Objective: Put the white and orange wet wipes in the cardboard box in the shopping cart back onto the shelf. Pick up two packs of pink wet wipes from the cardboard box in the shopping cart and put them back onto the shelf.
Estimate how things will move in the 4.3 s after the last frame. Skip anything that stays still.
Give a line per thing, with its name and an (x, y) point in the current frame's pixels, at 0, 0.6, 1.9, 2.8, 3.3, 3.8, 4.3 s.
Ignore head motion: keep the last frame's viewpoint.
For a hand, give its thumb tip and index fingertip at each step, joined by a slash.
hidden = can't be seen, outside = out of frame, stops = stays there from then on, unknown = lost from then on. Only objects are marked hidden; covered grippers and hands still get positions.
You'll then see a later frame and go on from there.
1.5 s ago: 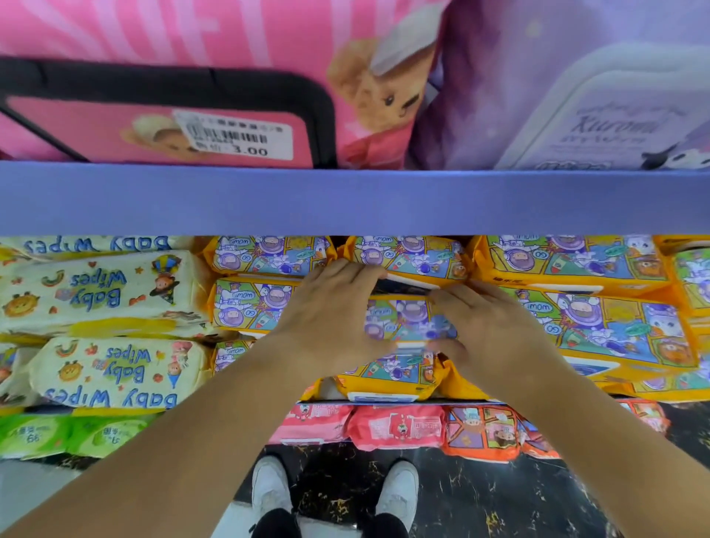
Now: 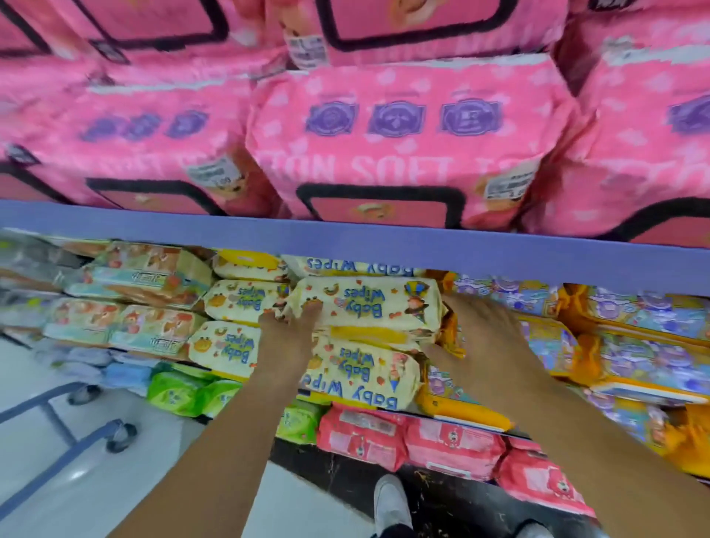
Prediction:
cream-white Baby Wipes pack: (366, 307) (351, 306) hidden hidden hidden hidden hidden
left hand: (318, 297)/(291, 306) (303, 309)/(304, 316) outside outside outside outside outside
right hand: (421, 342)/(439, 292) (402, 330)/(417, 306) outside outside outside outside outside

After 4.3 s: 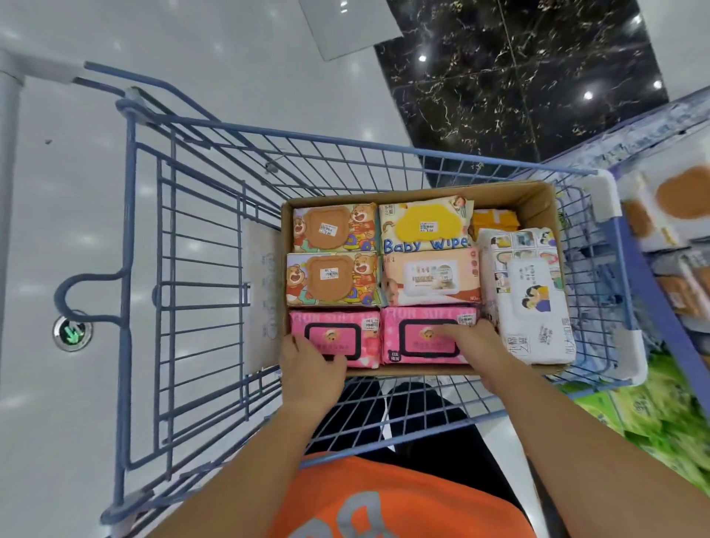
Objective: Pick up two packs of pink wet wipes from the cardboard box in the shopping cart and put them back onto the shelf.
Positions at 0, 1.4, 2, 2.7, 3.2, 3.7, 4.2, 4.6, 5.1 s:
pink wipes pack with black-rimmed lid: (335, 338) (353, 341) (374, 305) hidden hidden hidden outside outside outside
pink wipes pack with black-rimmed lid: (428, 336) (436, 337) (591, 359) hidden hidden hidden hidden outside outside
left hand: (336, 353)/(307, 341) (369, 355)/(321, 333) (380, 351)/(370, 305) unknown
right hand: (424, 326)/(466, 319) (414, 341)/(466, 307) (594, 388)/(614, 333) unknown

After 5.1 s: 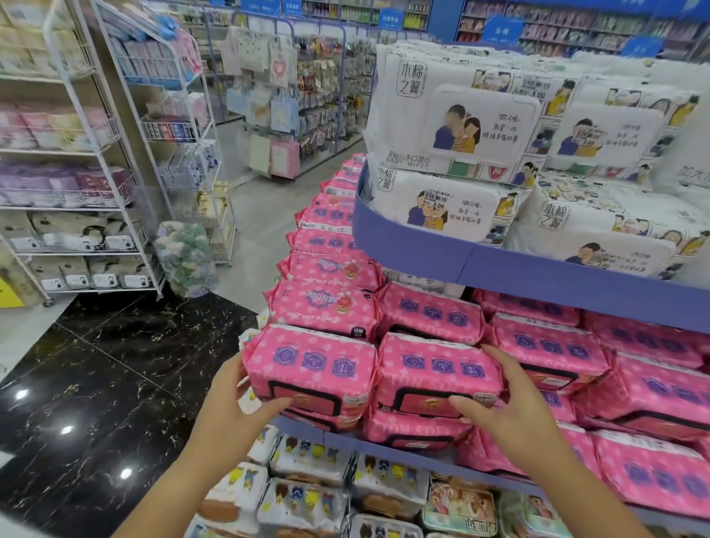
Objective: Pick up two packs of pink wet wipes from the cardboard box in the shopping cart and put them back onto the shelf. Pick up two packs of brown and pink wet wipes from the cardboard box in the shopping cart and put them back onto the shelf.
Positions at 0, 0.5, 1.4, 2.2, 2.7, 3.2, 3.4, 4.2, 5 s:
left hand: (294, 402)/(268, 343) (316, 384)/(280, 340) (347, 479)/(295, 425) outside unknown
right hand: (449, 399)/(477, 340) (461, 407)/(475, 356) (510, 462)/(494, 401) outside outside outside outside outside outside

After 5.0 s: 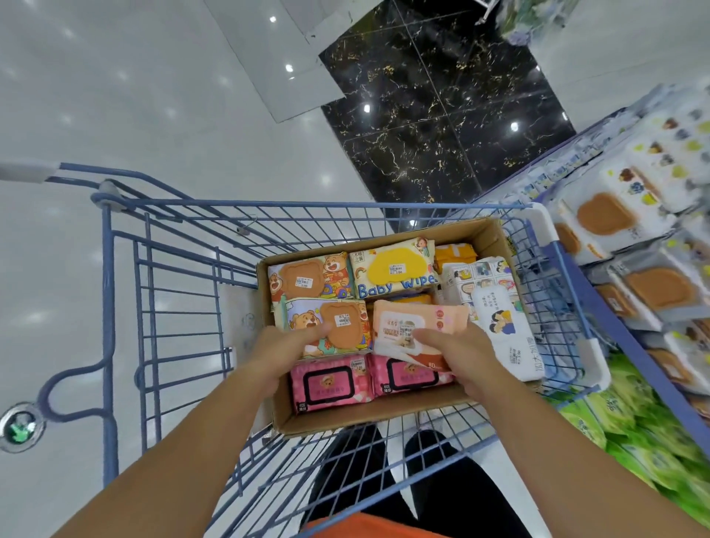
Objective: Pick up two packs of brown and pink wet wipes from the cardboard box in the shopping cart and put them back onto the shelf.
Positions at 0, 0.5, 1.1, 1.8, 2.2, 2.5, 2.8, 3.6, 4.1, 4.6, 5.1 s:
cartoon bear wipes pack with brown lid: (326, 327) (375, 298) hidden outside outside outside outside outside outside stops
peach-pink wipes pack with white lid: (419, 334) (571, 367) hidden outside outside outside outside outside outside outside hidden
left hand: (334, 326)/(315, 329) (384, 327)/(357, 304) unknown
right hand: (415, 332)/(428, 323) (602, 397)/(567, 357) unknown

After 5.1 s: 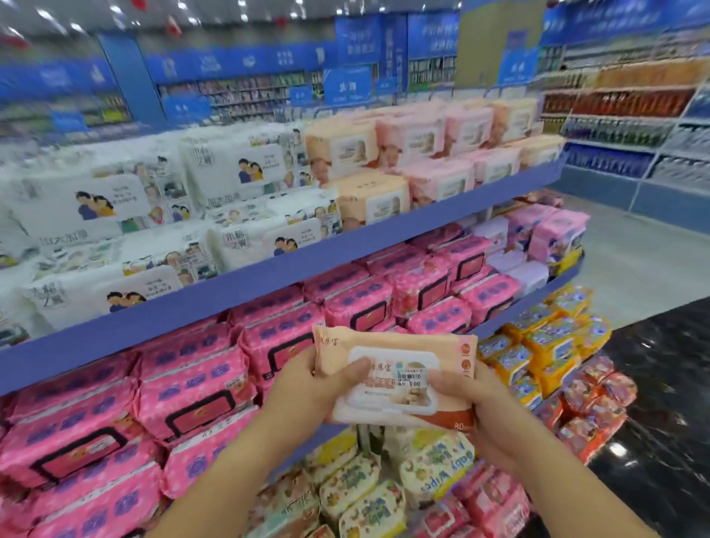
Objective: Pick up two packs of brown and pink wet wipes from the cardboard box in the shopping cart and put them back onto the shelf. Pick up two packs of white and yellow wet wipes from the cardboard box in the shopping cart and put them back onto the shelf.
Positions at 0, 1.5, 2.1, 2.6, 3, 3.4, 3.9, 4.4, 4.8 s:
peach-pink wipes pack with white lid: (396, 378) (357, 171) (365, 164) (367, 158) stops
left hand: (364, 369)/(360, 356) (369, 156)/(349, 154) (386, 147)/(373, 155) (370, 325)/(335, 329) outside unknown
right hand: (422, 389)/(407, 358) (392, 152)/(394, 119) (423, 140)/(406, 137) (412, 279)/(383, 276) outside unknown

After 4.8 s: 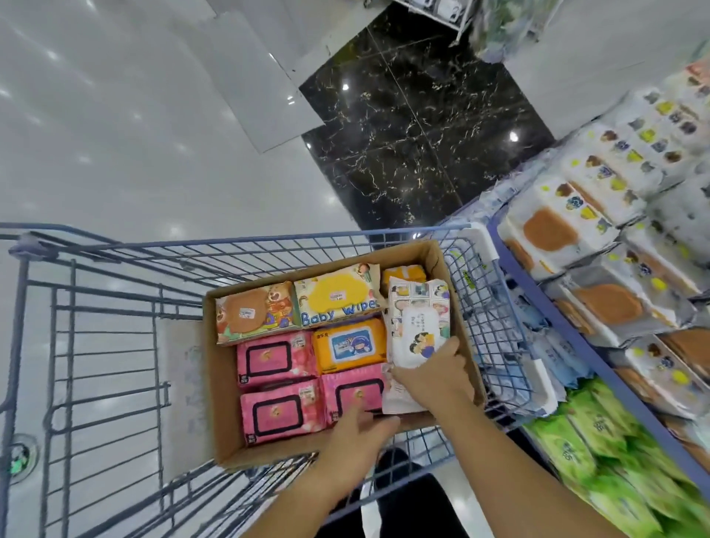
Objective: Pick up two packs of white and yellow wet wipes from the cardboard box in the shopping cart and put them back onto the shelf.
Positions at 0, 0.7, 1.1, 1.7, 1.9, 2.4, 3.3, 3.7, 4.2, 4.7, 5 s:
white wipes pack with family picture: (418, 331) (368, 342) (290, 384) (259, 395) (252, 396) (451, 373) hidden hidden hidden hidden hidden
yellow-lidded Baby Wipes pack: (338, 295) (338, 295) (337, 294) (360, 306) (401, 327) outside hidden hidden hidden hidden hidden
left hand: (396, 409)/(371, 389) (342, 350)/(341, 349) (267, 387)/(264, 373) (233, 401)/(231, 382) (219, 410)/(225, 374) (432, 449)/(404, 323) unknown
right hand: (387, 368)/(447, 343) (415, 316)/(419, 333) (347, 278)/(371, 280) (350, 297)/(386, 292) (406, 325)/(427, 315) outside unknown

